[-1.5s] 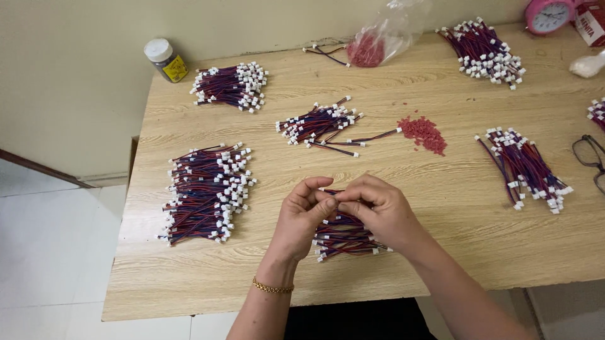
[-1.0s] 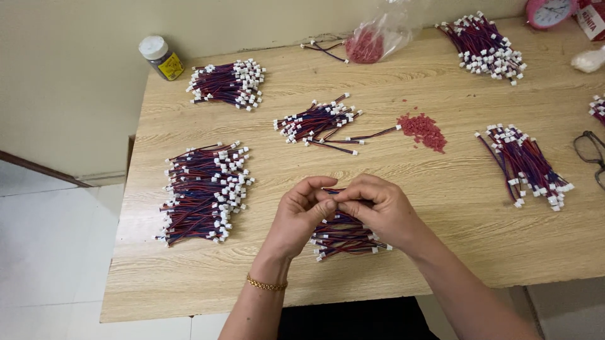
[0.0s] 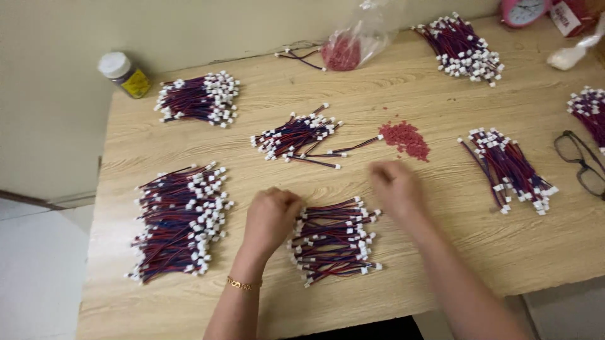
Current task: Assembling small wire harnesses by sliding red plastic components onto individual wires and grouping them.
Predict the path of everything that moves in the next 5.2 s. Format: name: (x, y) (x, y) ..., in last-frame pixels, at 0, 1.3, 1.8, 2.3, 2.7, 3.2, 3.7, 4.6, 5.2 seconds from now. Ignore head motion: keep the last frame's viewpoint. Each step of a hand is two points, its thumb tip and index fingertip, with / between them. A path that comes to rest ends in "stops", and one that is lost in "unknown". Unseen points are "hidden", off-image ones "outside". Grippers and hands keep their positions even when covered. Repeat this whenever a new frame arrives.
red and blue wire with white connectors: (356, 146) (331, 162) (322, 207) (325, 214) (323, 220) (333, 210) (328, 215) (328, 218) (330, 221)
left hand: (304, 205)/(299, 202) (300, 178)/(303, 177) (302, 206)/(305, 198) (312, 210)/(312, 204) (313, 216)/(309, 206) (306, 211)/(307, 202) (311, 213)/(304, 199) (313, 216)/(308, 203) (316, 217)/(309, 202)
right hand: (373, 176)/(371, 169) (357, 187)/(351, 188) (327, 217)/(326, 203) (325, 217)/(323, 212) (318, 220)/(316, 218) (336, 207)/(332, 201) (322, 216)/(319, 211) stops

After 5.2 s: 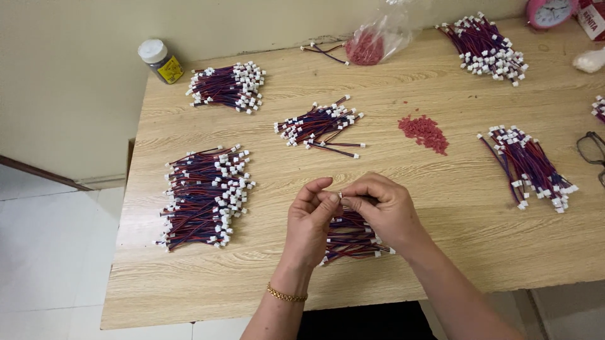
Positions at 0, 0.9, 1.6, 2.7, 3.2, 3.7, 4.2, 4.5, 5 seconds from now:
red and blue wire with white connectors: (341, 144) (341, 144) (343, 133) (343, 171) (367, 176) (368, 177) (366, 184) (362, 193) (355, 198)
left hand: (336, 195)/(330, 181) (314, 170)/(316, 157) (325, 141)/(321, 139) (316, 183)/(316, 177) (325, 190)/(321, 180) (327, 191)/(323, 182) (330, 194)/(324, 183) stops
right hand: (341, 196)/(341, 190) (338, 187)/(331, 181) (419, 157)/(417, 148) (386, 178)/(387, 170) (341, 194)/(338, 187) (340, 197)/(338, 189) (340, 193)/(338, 189) (339, 199)/(336, 197) (339, 200)/(337, 190)

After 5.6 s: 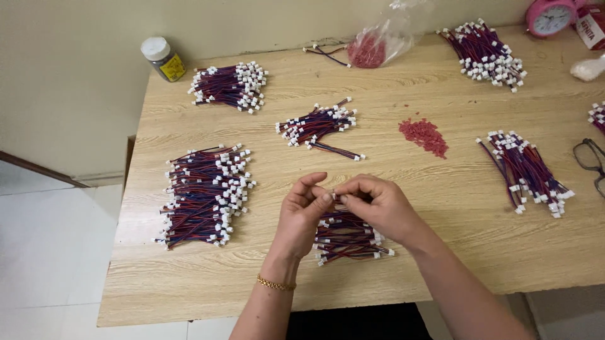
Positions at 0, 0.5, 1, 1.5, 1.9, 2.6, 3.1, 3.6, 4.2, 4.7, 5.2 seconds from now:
red and blue wire with white connectors: (337, 151) (337, 151) (337, 153) (329, 141) (332, 138) (343, 156) (352, 164) (352, 168) (348, 169) (350, 170) (353, 170)
left hand: (329, 194)/(324, 175) (314, 167)/(315, 158) (311, 150)/(310, 144) (311, 154)/(309, 146) (312, 154)/(312, 150) (323, 178)/(329, 172) (330, 186)/(332, 178) (332, 189)/(334, 181) (326, 189)/(329, 180) (326, 191)/(329, 183) (330, 189)/(334, 180)
right hand: (341, 199)/(336, 193) (339, 190)/(334, 186) (447, 167)/(446, 158) (431, 174)/(432, 167) (414, 161)/(417, 156) (386, 167)/(386, 157) (408, 164)/(404, 157) (427, 161)/(424, 151) (433, 164)/(430, 159) (422, 161)/(423, 160) (412, 172)/(413, 166)

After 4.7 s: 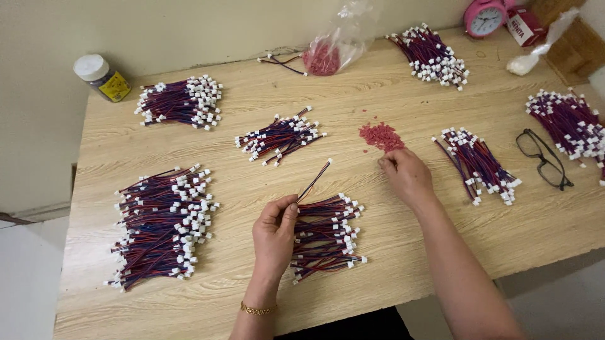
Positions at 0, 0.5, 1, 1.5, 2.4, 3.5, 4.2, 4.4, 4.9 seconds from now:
red and blue wire with white connectors: (315, 180) (318, 181) (318, 179) (331, 187) (337, 200) (318, 213) hidden hidden hidden
red and blue wire with white connectors: hidden hidden hidden hidden hidden hidden (301, 146) (297, 143) (305, 182)
left hand: (292, 205)/(295, 196) (297, 203)/(299, 193) (295, 204)/(297, 194) (297, 207)/(300, 196) (308, 216)/(300, 199) (310, 220)/(307, 199) (285, 157)/(277, 155) (279, 155)/(272, 153) (278, 193)/(273, 186)
right hand: (384, 163)/(385, 161) (376, 175)/(376, 169) (361, 173)/(364, 172) (322, 208)/(314, 200) (312, 216)/(313, 216) (313, 224)/(309, 219) (389, 177)/(393, 170) (383, 172)/(386, 167) (373, 180)/(376, 177)

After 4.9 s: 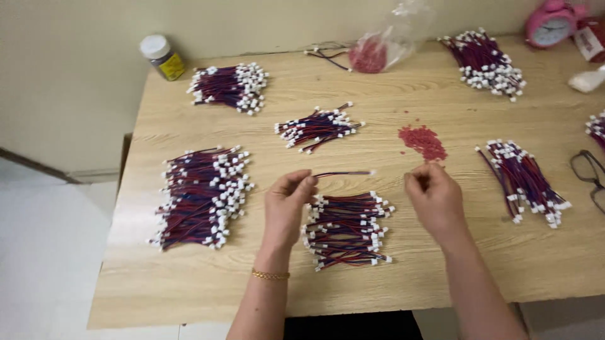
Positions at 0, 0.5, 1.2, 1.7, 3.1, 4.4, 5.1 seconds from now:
red and blue wire with white connectors: (340, 173) (343, 189) (352, 200) (350, 203) (352, 197) (352, 197) hidden
red and blue wire with white connectors: hidden hidden hidden hidden (316, 143) (308, 168) (334, 173)
left hand: (313, 179)/(309, 173) (320, 188)/(322, 183) (339, 201)/(333, 185) (336, 199)/(332, 183) (299, 153)/(296, 151) (302, 169)/(300, 166) (321, 178)/(320, 171)
right hand: (408, 180)/(412, 178) (344, 201)/(340, 189) (344, 200)/(346, 200) (339, 201)/(336, 200) (452, 177)/(448, 171) (400, 179)/(393, 172) (342, 187)/(341, 178)

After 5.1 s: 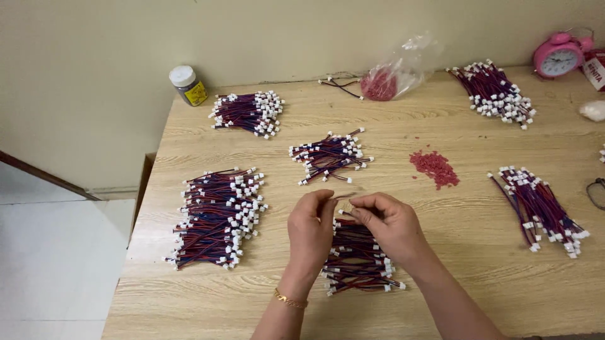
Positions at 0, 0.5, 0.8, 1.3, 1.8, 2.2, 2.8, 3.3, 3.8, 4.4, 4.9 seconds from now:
red and blue wire with white connectors: (346, 195) (347, 212) (348, 214) (351, 216) (357, 224) (361, 206) hidden hidden hidden hidden hidden
red and blue wire with white connectors: hidden hidden hidden hidden hidden hidden (343, 166) (341, 169) (345, 186) (337, 190) (346, 190)
left hand: (333, 199)/(332, 193) (338, 215)/(335, 204) (342, 218)/(338, 205) (344, 215)/(341, 200) (342, 224)/(339, 207) (327, 202)/(325, 193) (327, 173)/(327, 170) (325, 191)/(322, 186) (325, 208)/(323, 204) (318, 211)/(316, 205) (326, 214)/(325, 209)
right hand: (354, 209)/(353, 200) (346, 218)/(340, 211) (350, 219)/(342, 213) (349, 219)/(345, 212) (352, 227)/(348, 224) (351, 204)/(343, 200) (418, 187)/(422, 179) (422, 183)/(423, 178) (426, 187)/(424, 178) (387, 175)/(389, 173) (443, 189)/(444, 186)

